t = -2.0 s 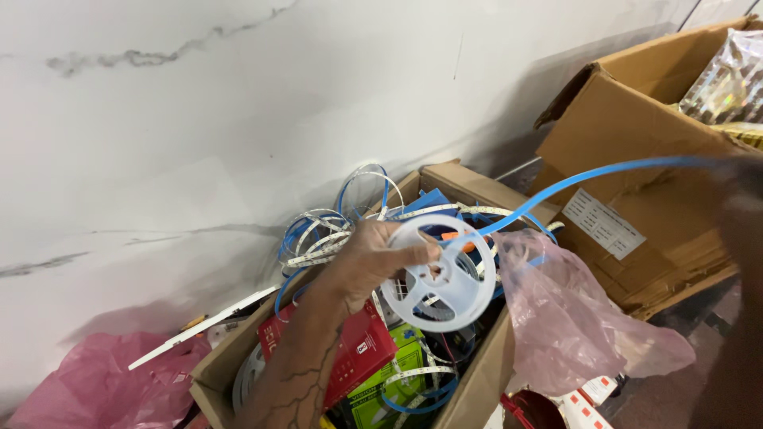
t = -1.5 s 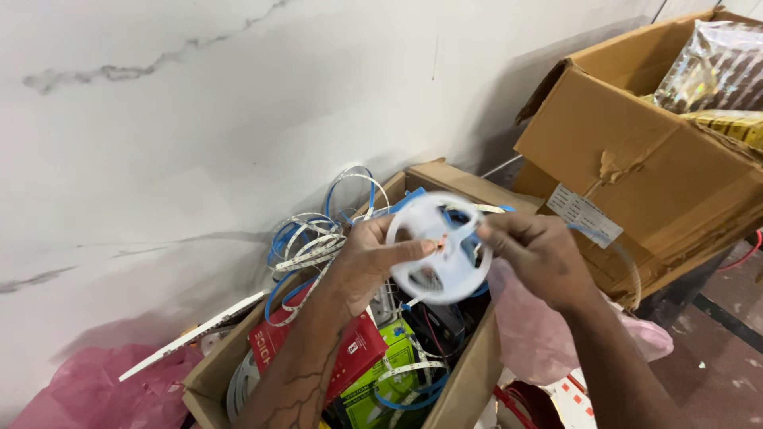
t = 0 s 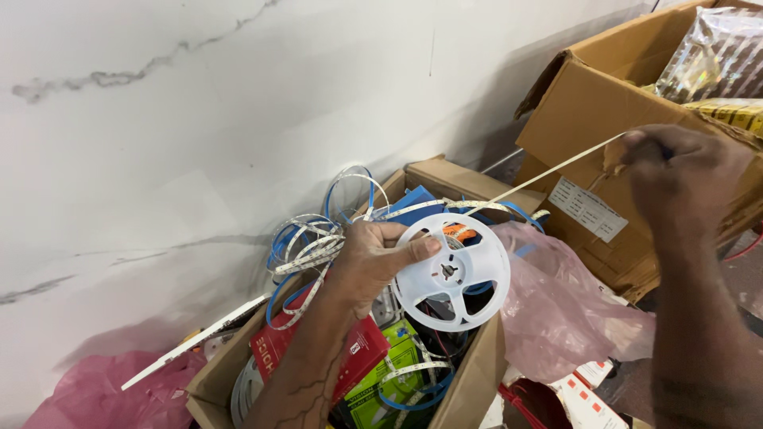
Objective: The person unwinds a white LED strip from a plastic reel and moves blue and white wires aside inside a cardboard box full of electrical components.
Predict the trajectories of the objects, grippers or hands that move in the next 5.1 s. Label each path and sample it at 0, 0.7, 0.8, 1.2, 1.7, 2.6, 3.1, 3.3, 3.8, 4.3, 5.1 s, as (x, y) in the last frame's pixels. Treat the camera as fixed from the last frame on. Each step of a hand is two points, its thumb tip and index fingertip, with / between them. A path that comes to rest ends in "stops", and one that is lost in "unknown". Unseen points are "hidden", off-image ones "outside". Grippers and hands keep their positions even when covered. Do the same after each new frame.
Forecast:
white plastic reel: (449, 272) (430, 292) (430, 287) (416, 274) (399, 255) (409, 260) (399, 256) (406, 263) (382, 217) (409, 202) (407, 208)
white LED strip with blue backing: (546, 174) (610, 189) (612, 184) (567, 128) (546, 188) (496, 175) (509, 171) (470, 210) (422, 241) (449, 198) (442, 224)
left hand: (435, 247)/(436, 245) (423, 263)/(419, 259) (422, 262)/(419, 260) (414, 250)/(409, 248) (398, 230)/(398, 229) (409, 232)/(410, 231) (399, 228)/(400, 225) (410, 238)/(409, 236) (363, 193)/(364, 197) (382, 213)/(388, 200) (408, 217)/(404, 203)
right hand: (638, 133)/(636, 135) (693, 135)/(697, 131) (684, 144)/(690, 138) (651, 218)/(658, 196) (449, 215)/(434, 203) (550, 147)/(543, 151) (568, 156)/(573, 138) (471, 223)/(467, 156) (444, 262)/(439, 246) (459, 213)/(472, 197) (450, 231)/(462, 208)

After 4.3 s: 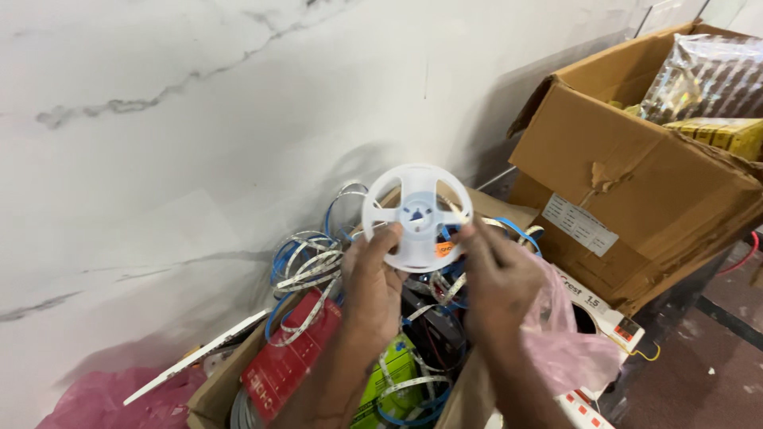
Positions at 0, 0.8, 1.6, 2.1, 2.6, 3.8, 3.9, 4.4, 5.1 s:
white plastic reel: (417, 217) (415, 222) (420, 251) (416, 243) (414, 279) (408, 265) (396, 247) (426, 267) (417, 259)
white LED strip with blue backing: (455, 213) (448, 238) (452, 243) (443, 252) (440, 252) (439, 256) (422, 258) (449, 266) (440, 249)
left hand: (390, 227)/(396, 214) (416, 231)/(412, 218) (408, 233)/(414, 229) (402, 225)/(407, 233) (412, 252)/(414, 257) (408, 236)/(404, 233) (383, 219)/(381, 218) (425, 252)/(420, 242) (420, 243)/(413, 233)
right hand: (465, 228)/(478, 212) (456, 245)/(468, 223) (464, 261)/(470, 246) (451, 262)/(458, 238) (453, 254)/(439, 242) (454, 245)/(451, 247) (442, 261)/(444, 256) (467, 245)/(460, 248) (451, 242)/(441, 241)

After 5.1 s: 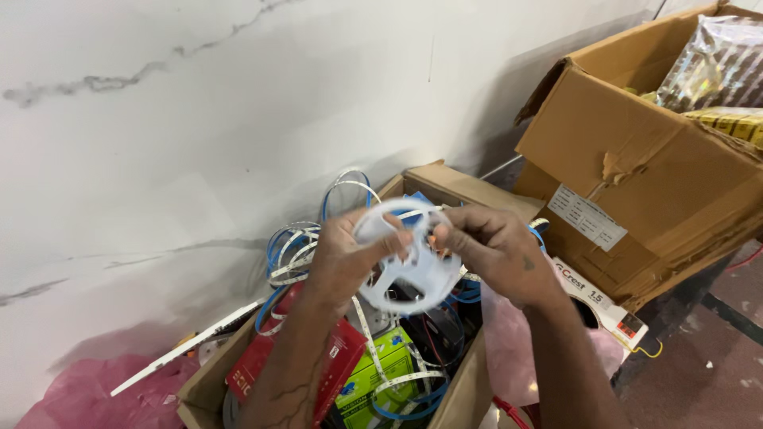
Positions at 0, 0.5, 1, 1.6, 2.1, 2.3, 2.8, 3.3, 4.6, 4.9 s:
white plastic reel: (405, 255) (395, 234) (404, 226) (432, 283) (430, 275) (429, 265) (432, 285) (409, 231) (393, 238) (380, 226)
white LED strip with blue backing: (429, 244) (402, 258) (430, 214) (440, 300) (450, 293) (452, 259) (461, 270) (437, 247) (421, 236) (395, 247)
left hand: (407, 239)/(401, 226) (377, 215)/(374, 214) (385, 215)/(391, 214) (434, 253)/(434, 252) (422, 254)/(429, 254) (427, 244)/(425, 251) (431, 254)/(436, 258) (389, 209)/(390, 203) (389, 220)/(388, 218) (365, 214)/(364, 208)
right hand: (441, 238)/(431, 235) (436, 247)/(429, 246) (456, 221)/(446, 221) (454, 243)/(440, 251) (446, 243)/(432, 240) (457, 238)/(450, 225) (466, 252)/(458, 238) (459, 259)/(462, 247) (437, 241)/(435, 226) (420, 254)/(425, 235)

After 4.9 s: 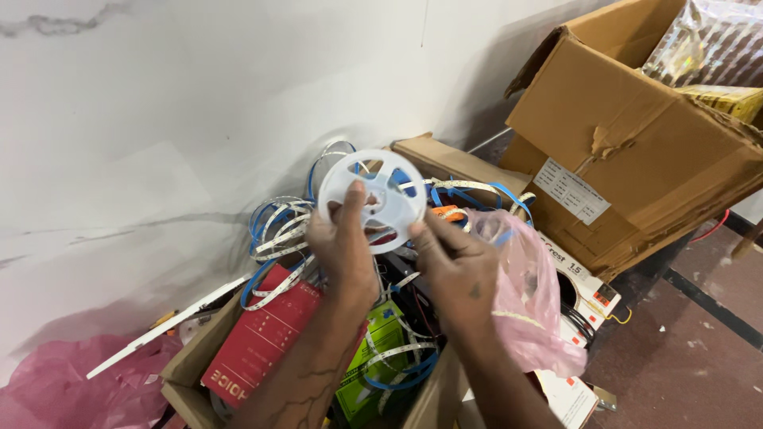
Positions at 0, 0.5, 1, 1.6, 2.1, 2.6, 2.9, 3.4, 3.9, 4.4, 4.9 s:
white plastic reel: (372, 200) (412, 231) (412, 244) (387, 204) (434, 181) (420, 243) (410, 226) (406, 211) (395, 213) (385, 220) (393, 213)
white LED strip with blue backing: (387, 223) (432, 249) (441, 239) (421, 213) (464, 177) (430, 266) (428, 249) (431, 207) (415, 191) (412, 189) (480, 156)
left hand: (357, 188)/(354, 181) (414, 205)/(415, 201) (398, 201)/(410, 212) (353, 188)/(363, 183) (409, 197)/(421, 177) (415, 207)/(418, 208) (395, 192)/(397, 193) (375, 193)/(377, 192) (382, 187)/(381, 187) (373, 191)/(370, 196) (379, 186)/(379, 186)
right hand: (415, 229)/(419, 210) (455, 205)/(449, 203) (450, 232)/(439, 200) (430, 248)/(435, 228) (484, 211)/(488, 190) (468, 211)/(462, 203) (473, 228)/(464, 231) (437, 208)/(451, 181) (427, 194)/(432, 192) (424, 195)/(423, 189) (505, 123)/(504, 112)

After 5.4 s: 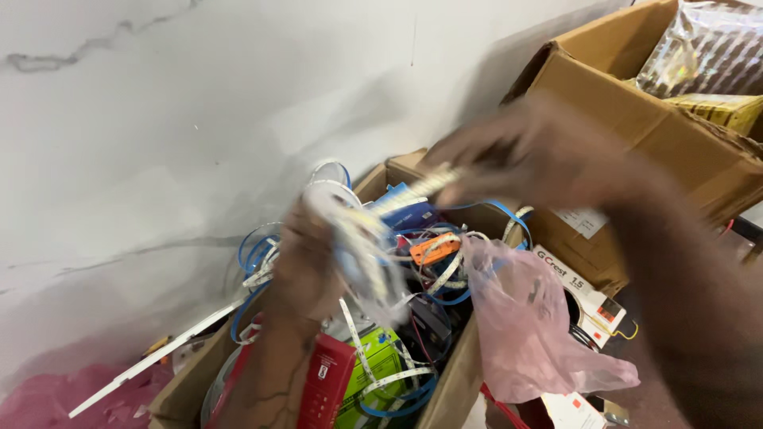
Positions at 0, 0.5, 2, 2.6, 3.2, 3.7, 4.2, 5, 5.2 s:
white plastic reel: (355, 253) (362, 250) (247, 188) (306, 197) (309, 196) (384, 246) (381, 246) (392, 254) (391, 253)
white LED strip with blue backing: (417, 191) (420, 226) (370, 230) (396, 227) (475, 166) (465, 173) (469, 196) (511, 196) (496, 193)
left hand: (314, 224)/(332, 201) (322, 216)/(355, 209) (205, 188)/(214, 192) (266, 190)/(273, 185) (267, 188)/(277, 186) (371, 225)/(370, 219) (375, 224)/(368, 223) (389, 235)/(383, 225) (390, 236)/(384, 225)
right hand: (467, 199)/(445, 171) (428, 247)/(408, 188) (446, 221)/(441, 175) (404, 265)/(420, 263) (541, 66)/(532, 68) (479, 165)/(477, 162) (469, 208)/(481, 171) (464, 203)/(473, 199) (447, 222)/(453, 212)

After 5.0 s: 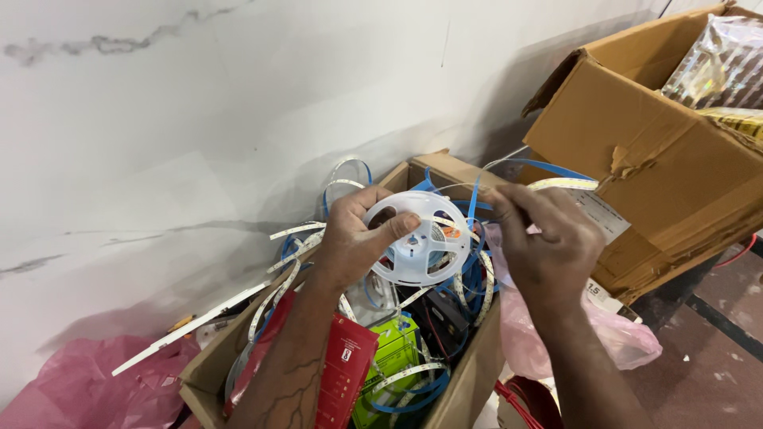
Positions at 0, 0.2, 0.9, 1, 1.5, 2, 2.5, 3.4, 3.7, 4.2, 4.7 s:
white plastic reel: (415, 238) (414, 238) (411, 236) (412, 237) (412, 236) (414, 238) (420, 216) (436, 225) (435, 229) (409, 207) (395, 187)
white LED strip with blue backing: (536, 185) (521, 182) (497, 208) (502, 211) (473, 225) (486, 238) (417, 243) (439, 197) (436, 197) (420, 195) (408, 179)
left hand: (414, 219)/(407, 211) (415, 220)/(408, 211) (412, 216)/(405, 205) (406, 211)/(405, 202) (401, 201)/(407, 201) (409, 204)/(409, 207) (393, 188)/(400, 192) (430, 216)/(418, 197) (424, 221)/(421, 206) (403, 199)/(390, 196) (375, 193)/(399, 202)
right hand: (489, 191)/(498, 187) (472, 209)/(478, 199) (489, 224)/(484, 211) (483, 230)/(480, 219) (489, 232)/(480, 226) (472, 244)/(465, 230) (444, 253)/(446, 216) (459, 210)/(454, 201) (454, 214)/(449, 206) (432, 211)/(443, 198) (401, 221)/(424, 190)

